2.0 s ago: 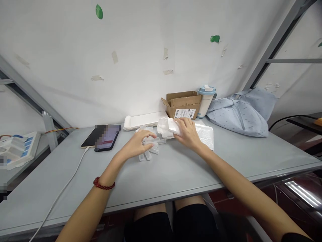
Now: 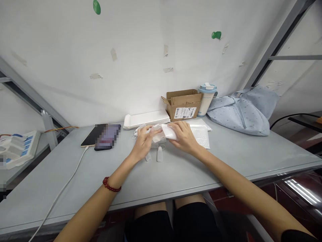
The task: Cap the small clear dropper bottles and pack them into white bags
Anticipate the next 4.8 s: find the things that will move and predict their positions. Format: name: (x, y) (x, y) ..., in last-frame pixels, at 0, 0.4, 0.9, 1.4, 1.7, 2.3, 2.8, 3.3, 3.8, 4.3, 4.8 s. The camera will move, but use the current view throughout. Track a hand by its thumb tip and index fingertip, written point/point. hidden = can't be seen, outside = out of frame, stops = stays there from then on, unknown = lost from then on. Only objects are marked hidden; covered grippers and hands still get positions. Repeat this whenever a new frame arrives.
white padded bag: (186, 135) (191, 132) (189, 134) (186, 135) (187, 135) (186, 135) (186, 138) (185, 138) (183, 141) (179, 142) (172, 140)
small clear dropper bottle: (159, 155) (160, 152) (150, 128) (154, 133) (156, 133) hidden hidden hidden hidden hidden hidden
left hand: (152, 129)/(160, 133) (164, 155)/(163, 152) (154, 129)/(151, 126) (156, 134)/(155, 129) (154, 132)/(157, 129) (158, 136)/(156, 137) (163, 141)/(165, 141) (163, 140)/(159, 131) (164, 145)/(162, 144) (161, 143)/(158, 144) (158, 141)/(153, 141)
right hand: (169, 137)/(167, 125) (176, 131)/(175, 119) (173, 134)/(171, 123) (170, 137)/(168, 126) (171, 136)/(169, 126) (169, 138)/(167, 128) (168, 143)/(163, 135) (167, 142)/(164, 133) (167, 150)/(160, 140) (164, 154)/(156, 139) (168, 144)/(155, 138)

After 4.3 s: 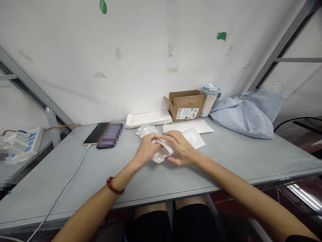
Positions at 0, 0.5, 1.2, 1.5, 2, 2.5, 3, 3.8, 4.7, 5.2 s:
white padded bag: (181, 143) (175, 141) (185, 132) (188, 133) (190, 128) (196, 125) (197, 125) (195, 124) (193, 122) (193, 122)
left hand: (163, 143)/(160, 144) (161, 141)/(155, 140) (155, 127)/(157, 132) (161, 139)/(167, 132) (163, 138)/(166, 137) (166, 132)/(160, 126) (173, 128)/(173, 126) (164, 126)/(165, 125) (146, 116)/(146, 117) (150, 130)/(152, 126)
right hand: (166, 154)/(159, 138) (170, 144)/(158, 138) (176, 133)/(169, 135) (174, 134)/(170, 136) (174, 132)/(172, 131) (167, 140)/(169, 130) (181, 128)/(179, 130) (182, 131)/(180, 135) (174, 133)/(177, 131) (171, 133)/(169, 125)

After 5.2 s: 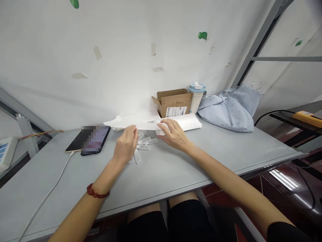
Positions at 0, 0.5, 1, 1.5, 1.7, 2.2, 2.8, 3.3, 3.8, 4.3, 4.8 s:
white padded bag: (138, 124) (153, 127) (156, 127) (169, 138) (170, 138) (174, 133) stops
small clear dropper bottle: hidden hidden hidden hidden hidden hidden (131, 138) (134, 136) (140, 133) hidden hidden
left hand: (138, 132)/(139, 128) (150, 140)/(154, 136) (135, 129)/(136, 127) (151, 144)/(150, 140) (151, 139)/(147, 144) (137, 134)/(134, 141) (138, 143)/(136, 140) (137, 137)/(134, 137) (142, 135)/(141, 133) (139, 133)/(139, 132) (133, 149)/(122, 155)
right hand: (160, 134)/(157, 126) (167, 132)/(157, 124) (171, 132)/(156, 124) (158, 150)/(150, 130) (158, 151)/(148, 133) (164, 135)/(160, 122) (165, 134)/(162, 121) (165, 135)/(161, 123) (164, 137)/(160, 126) (163, 139)/(158, 127) (164, 137)/(160, 125)

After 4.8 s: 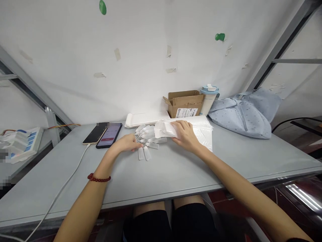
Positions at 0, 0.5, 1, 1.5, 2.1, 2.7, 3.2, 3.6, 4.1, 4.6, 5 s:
small clear dropper bottle: (141, 153) (137, 150) (148, 130) (157, 135) hidden hidden hidden hidden hidden hidden hidden
small clear dropper bottle: (147, 153) (147, 153) (147, 153) (147, 153) (147, 153) (139, 154) (147, 132) (153, 133) (154, 133) (156, 135) hidden
left hand: (143, 146)/(133, 151) (140, 142)/(134, 146) (151, 130)/(149, 130) (159, 134)/(159, 132) (148, 134)/(143, 138) (142, 151)/(135, 155) (148, 132)/(146, 131) (155, 134)/(155, 135) (156, 132)/(156, 136) (160, 137)/(161, 134) (158, 132)/(159, 140)
right hand: (173, 136)/(171, 124) (173, 137)/(170, 125) (172, 138)/(168, 127) (169, 141)/(165, 130) (172, 136)/(170, 125) (173, 137)/(170, 126) (172, 139)/(169, 127) (170, 140)/(166, 129) stops

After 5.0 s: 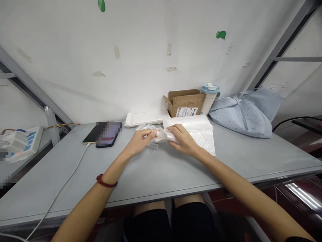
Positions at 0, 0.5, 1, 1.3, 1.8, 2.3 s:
white padded bag: (187, 139) (188, 140) (188, 141) (183, 138) (182, 140) (180, 142)
left hand: (158, 131)/(159, 140) (159, 137)/(157, 138) (161, 137)/(161, 142) (156, 131)/(155, 131) (157, 132)/(161, 133) (159, 139)/(162, 132)
right hand: (169, 140)/(165, 130) (169, 140)/(165, 132) (169, 138)/(166, 131) (168, 138)/(170, 134) (172, 136)/(170, 141) (167, 145)/(163, 147)

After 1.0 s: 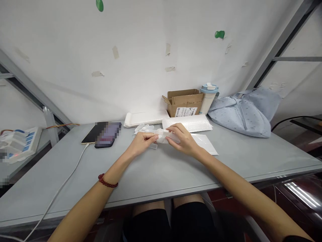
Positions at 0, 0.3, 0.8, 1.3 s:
white padded bag: (187, 141) (182, 138) (182, 140) (179, 142)
left hand: (160, 137)/(161, 142) (155, 131)/(154, 131) (157, 132)/(160, 133) (159, 139)/(161, 132)
right hand: (168, 138)/(165, 132) (167, 138)/(169, 134) (171, 136)/(169, 141) (166, 145)/(163, 147)

